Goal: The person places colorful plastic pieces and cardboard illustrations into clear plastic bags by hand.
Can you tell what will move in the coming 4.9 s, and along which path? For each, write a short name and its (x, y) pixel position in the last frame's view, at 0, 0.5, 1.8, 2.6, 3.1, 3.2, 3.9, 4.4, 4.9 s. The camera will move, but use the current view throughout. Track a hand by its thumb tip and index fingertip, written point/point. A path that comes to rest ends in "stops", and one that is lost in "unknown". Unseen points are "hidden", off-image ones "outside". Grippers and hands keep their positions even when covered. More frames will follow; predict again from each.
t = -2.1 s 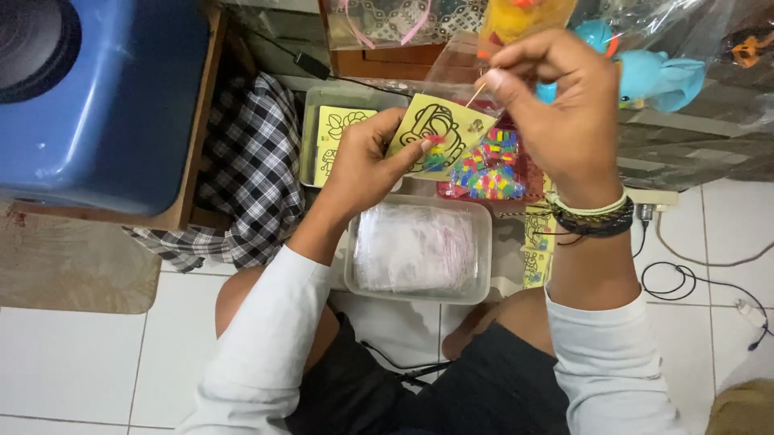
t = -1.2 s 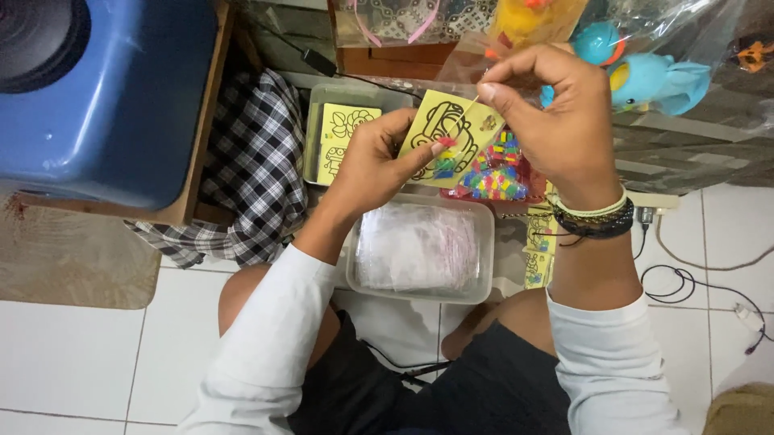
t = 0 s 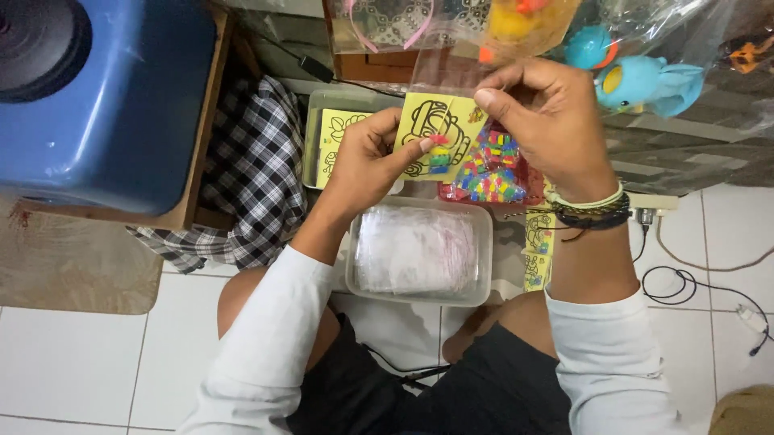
yellow card with car drawing: (438, 135) (424, 142) (412, 143) (405, 143) (424, 141) (424, 138) (529, 156) (624, 169) (540, 195)
clear plastic zip bag: (443, 114) (429, 120) (415, 114) (408, 124) (425, 139) (425, 136) (531, 156) (626, 170) (541, 195)
small packet of colorful pieces: (439, 155) (429, 157) (424, 162) (414, 156) (438, 162) (440, 159) (545, 167) (640, 173) (544, 216)
left hand: (428, 145)/(434, 127) (414, 116)/(424, 113) (401, 125)/(403, 98) (392, 120)/(380, 115) (399, 130)/(396, 123) (399, 128)/(396, 123) (420, 182)/(421, 174) (385, 239)/(390, 205) (395, 238)/(400, 208)
right hand: (483, 98)/(482, 94) (458, 106)/(456, 110) (434, 121)/(433, 95) (437, 127)/(446, 126) (459, 108)/(465, 103) (458, 132)/(459, 95) (571, 141)/(583, 133) (627, 199)/(642, 185) (559, 195)/(556, 192)

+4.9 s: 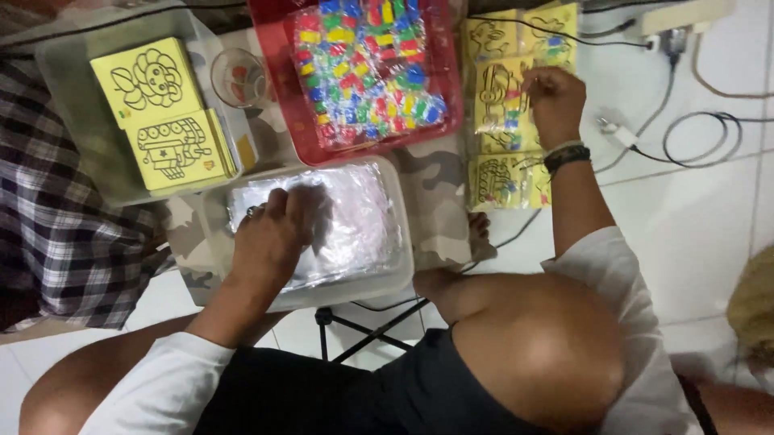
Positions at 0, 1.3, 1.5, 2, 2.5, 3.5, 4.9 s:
clear plastic zip bag: hidden (276, 229) (248, 229) (336, 192) (376, 169) (159, 251) outside
left hand: (304, 233)/(296, 193) (242, 266)/(249, 254) (243, 266)/(242, 251) (276, 249)/(272, 242) (295, 238)/(292, 236) (212, 251)/(212, 227) outside
right hand: (529, 86)/(523, 84) (292, 203)/(267, 148) (270, 257)/(248, 172) (350, 155)/(349, 155) (395, 129)/(395, 129) (139, 326)/(107, 278) (157, 116)/(186, 113)

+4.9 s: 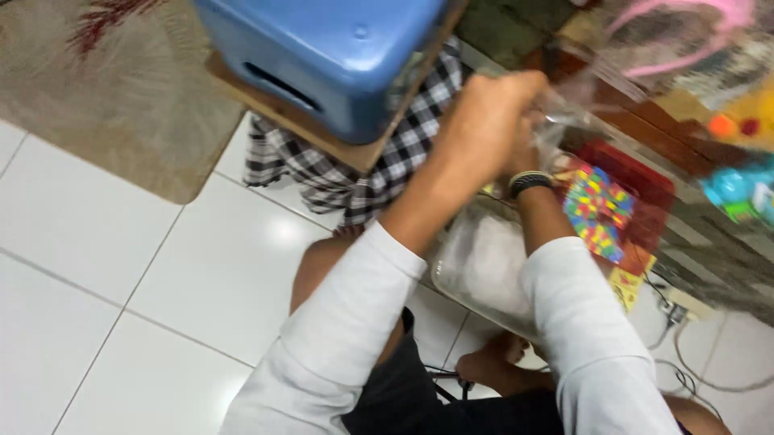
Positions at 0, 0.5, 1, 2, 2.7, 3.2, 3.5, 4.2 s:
clear plastic zip bag: (568, 106) (585, 94) (599, 104) (632, 145) (656, 236) (648, 234) (660, 237) (751, 221)
yellow card with flower drawing: hidden hidden hidden (704, 191) outside outside outside (743, 223)
left hand: (523, 121)/(536, 104) (529, 120)/(541, 95) (538, 124)/(538, 108) (611, 151)/(620, 142) (650, 237)/(653, 217) (642, 239)/(652, 217) (655, 244)/(664, 219) (666, 233)/(666, 227)
right hand: (476, 129)/(479, 139) (477, 138)/(476, 139) (502, 136)/(499, 130) (707, 210)/outside outside outside outside outside

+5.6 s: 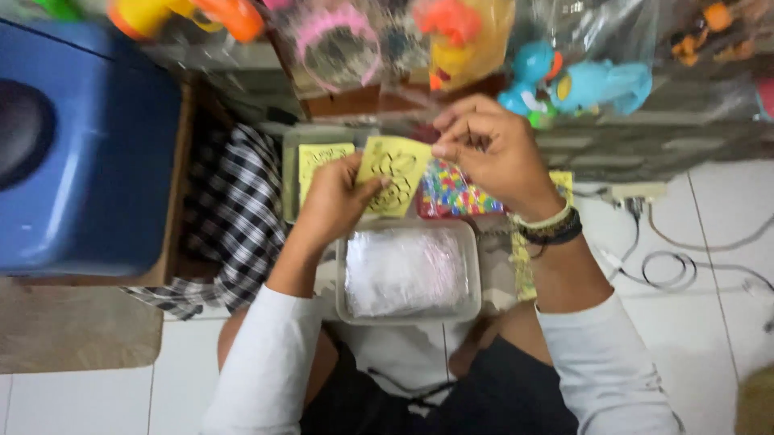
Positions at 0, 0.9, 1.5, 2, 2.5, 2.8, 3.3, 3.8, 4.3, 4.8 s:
clear plastic zip bag: (399, 151) (384, 140) (412, 148) (415, 153) (412, 165) (413, 158) (406, 141) (354, 105) (338, 107) (348, 115)
yellow card with flower drawing: (391, 176) (375, 161) (402, 168) (405, 171) (403, 179) (407, 178) (400, 162) (355, 124) (341, 125) (348, 130)
small packet of colorful pieces: hidden hidden (459, 175) (456, 146) (435, 149) (430, 143) (408, 180) (374, 143) (351, 145) (364, 150)
left hand: (390, 187)/(385, 177) (369, 170)/(368, 162) (391, 177)/(391, 166) (395, 183)/(399, 172) (400, 187)/(402, 175) (402, 191)/(401, 178) (391, 175)/(393, 158) (347, 137)/(342, 122) (330, 138)/(326, 117) (347, 141)/(342, 127)
right hand: (431, 155)/(438, 150) (484, 178)/(479, 178) (466, 175)/(457, 173) (456, 130)/(452, 124) (439, 140)/(438, 137) (445, 135)/(437, 125) (459, 111)/(453, 96) (411, 163)/(409, 152) (397, 152)/(404, 131) (410, 160)/(417, 158)

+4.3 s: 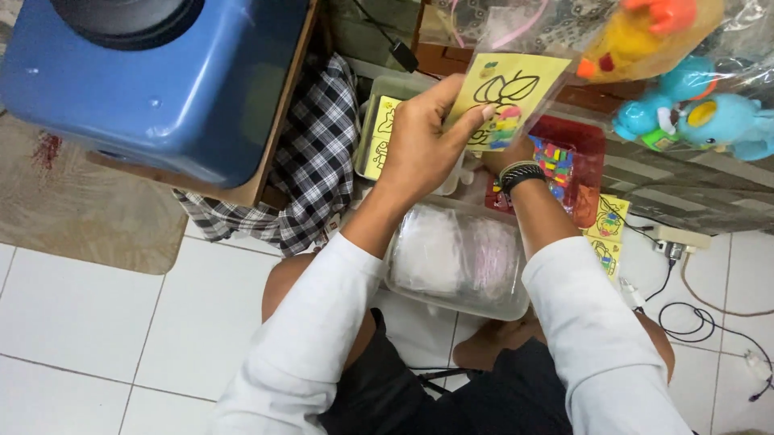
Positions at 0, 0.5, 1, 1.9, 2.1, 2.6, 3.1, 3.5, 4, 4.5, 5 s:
clear plastic zip bag: (510, 82) (511, 93) (554, 124) (571, 151) (574, 144) (566, 149) (565, 147) (566, 150) (571, 147) (534, 157) (533, 142)
yellow card with flower drawing: (504, 101) (503, 109) (535, 142) (552, 172) (551, 165) (548, 168) (551, 166) (551, 170) (556, 168) (524, 176) (522, 172)
small packet of colorful pieces: (505, 127) (510, 135) (539, 163) (556, 191) (552, 182) (552, 189) (557, 192) (554, 197) (561, 194) (545, 199) (539, 189)
wooden toothpick: hidden hidden (743, 128) (635, 137) (730, 115) (625, 143) (597, 150) (586, 149) (574, 153) hidden hidden
left hand: (486, 113)/(489, 88) (497, 120)/(497, 103) (521, 150)/(515, 141) (540, 181)/(543, 163) (534, 172)/(541, 154) (536, 176)/(544, 156) (539, 177)/(542, 163) (534, 170)/(537, 153) (536, 171)/(540, 159) (526, 151)/(534, 139) (527, 131)/(530, 116)
right hand: (479, 140)/(491, 120) (501, 154)/(509, 154) (759, 134)/outside (659, 124)/(683, 114) outside (645, 134)/(666, 121) (616, 139)/(621, 131) (603, 148)/(609, 123) (623, 152)/(629, 149) (554, 161)/(622, 73) (561, 138)/(552, 153)

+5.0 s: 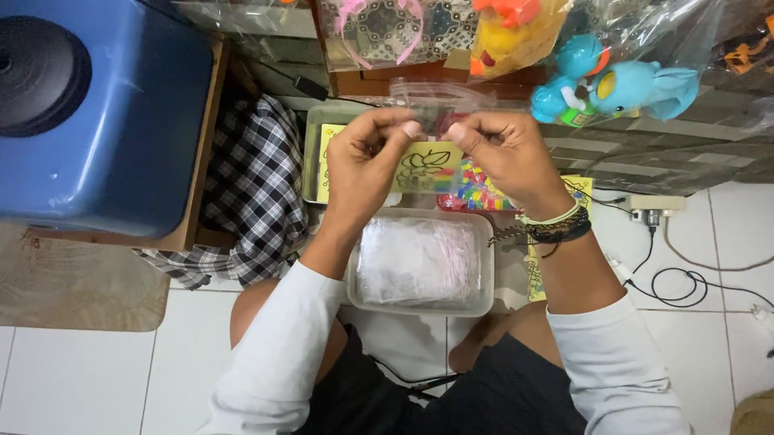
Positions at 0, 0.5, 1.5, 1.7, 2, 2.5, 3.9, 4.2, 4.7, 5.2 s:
clear plastic zip bag: (427, 138) (441, 129) (426, 129) (426, 137) (429, 148) (435, 164) (581, 167) (641, 186) (571, 228) (560, 263)
yellow card with flower drawing: (424, 167) (431, 160) (421, 153) (422, 151) (424, 154) (432, 165) (574, 167) (638, 185) (569, 227) (560, 263)
small packet of colorful pieces: (444, 179) (449, 177) (440, 169) (443, 164) (441, 167) (458, 181) (608, 172) (669, 191) (585, 242) (573, 272)
left hand: (416, 129)/(415, 115) (422, 149)/(385, 62) (412, 136)/(416, 105) (406, 138)/(411, 118) (408, 139)/(408, 130) (410, 153)/(410, 141) (421, 203)/(421, 188) (391, 247)/(391, 223) (389, 247)/(389, 219) (394, 244)/(403, 217)
right hand: (452, 129)/(449, 144) (481, 109)/(458, 130) (453, 137)/(458, 106) (459, 135)/(462, 113) (457, 138)/(462, 132) (462, 130)/(464, 123) (610, 169)/(611, 154) (626, 197)/(636, 192) (586, 228)/(589, 226) (530, 253)/(546, 245)

